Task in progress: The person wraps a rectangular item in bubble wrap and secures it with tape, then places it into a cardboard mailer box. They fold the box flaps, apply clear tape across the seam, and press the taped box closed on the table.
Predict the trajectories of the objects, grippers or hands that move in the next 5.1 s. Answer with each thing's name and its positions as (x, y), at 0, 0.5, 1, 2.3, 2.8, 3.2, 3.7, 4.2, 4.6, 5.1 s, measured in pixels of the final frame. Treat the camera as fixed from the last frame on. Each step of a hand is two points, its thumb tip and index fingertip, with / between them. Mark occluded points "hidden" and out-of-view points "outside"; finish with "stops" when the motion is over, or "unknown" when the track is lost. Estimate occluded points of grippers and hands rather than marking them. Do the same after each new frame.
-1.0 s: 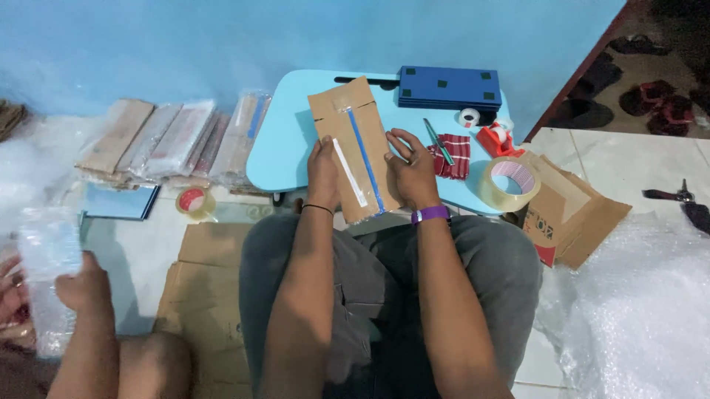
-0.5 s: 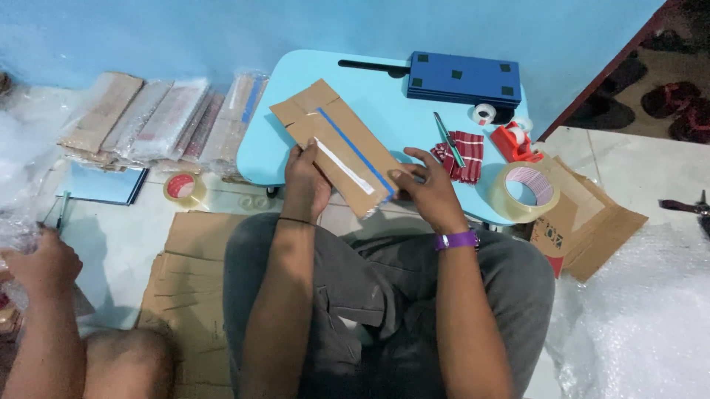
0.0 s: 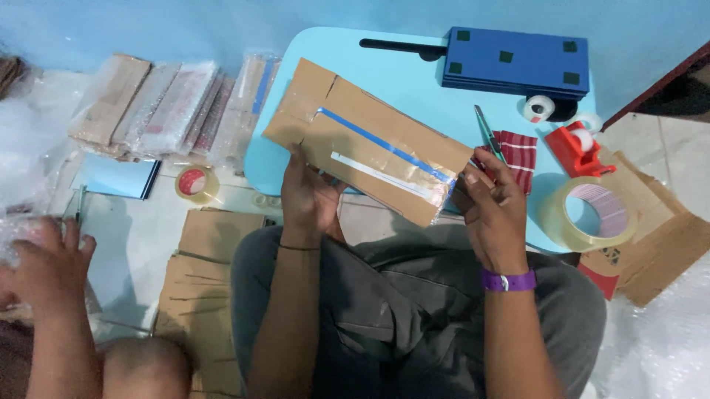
flat brown cardboard mailer with blue and white strips: (367, 142) (386, 158) (369, 152) (385, 143) (384, 141) (379, 145) (363, 135) (364, 143) (365, 145) (368, 147)
left hand: (291, 146)/(314, 137) (338, 174)/(346, 198) (370, 232)/(369, 241) (367, 309)/(366, 282) (316, 169)/(313, 154) (313, 149)/(309, 141) (316, 146)/(291, 121) (310, 148)/(295, 132) (311, 151)/(294, 135) (318, 153)/(300, 137)
right hand: (468, 175)/(478, 150) (465, 163)/(482, 135) (446, 152)/(451, 128) (447, 158)/(459, 133) (447, 155)/(460, 126) (457, 147)/(472, 127) (432, 142)/(454, 118) (441, 145)/(457, 124) (446, 152)/(456, 131) (452, 158)/(461, 135)

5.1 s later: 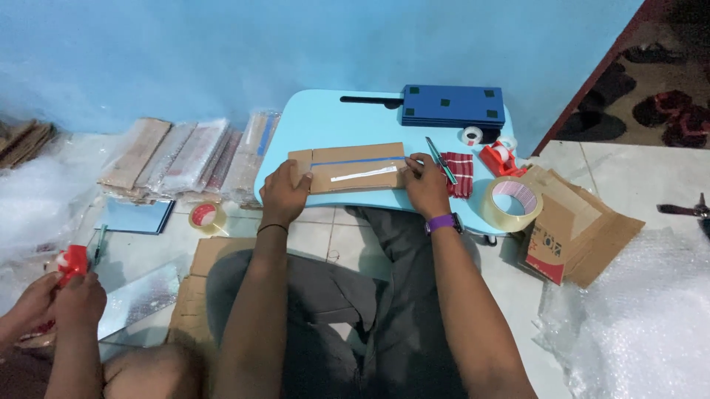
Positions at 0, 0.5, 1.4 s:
left hand: (310, 175)/(296, 165) (304, 171)/(266, 158) (300, 169)/(279, 156)

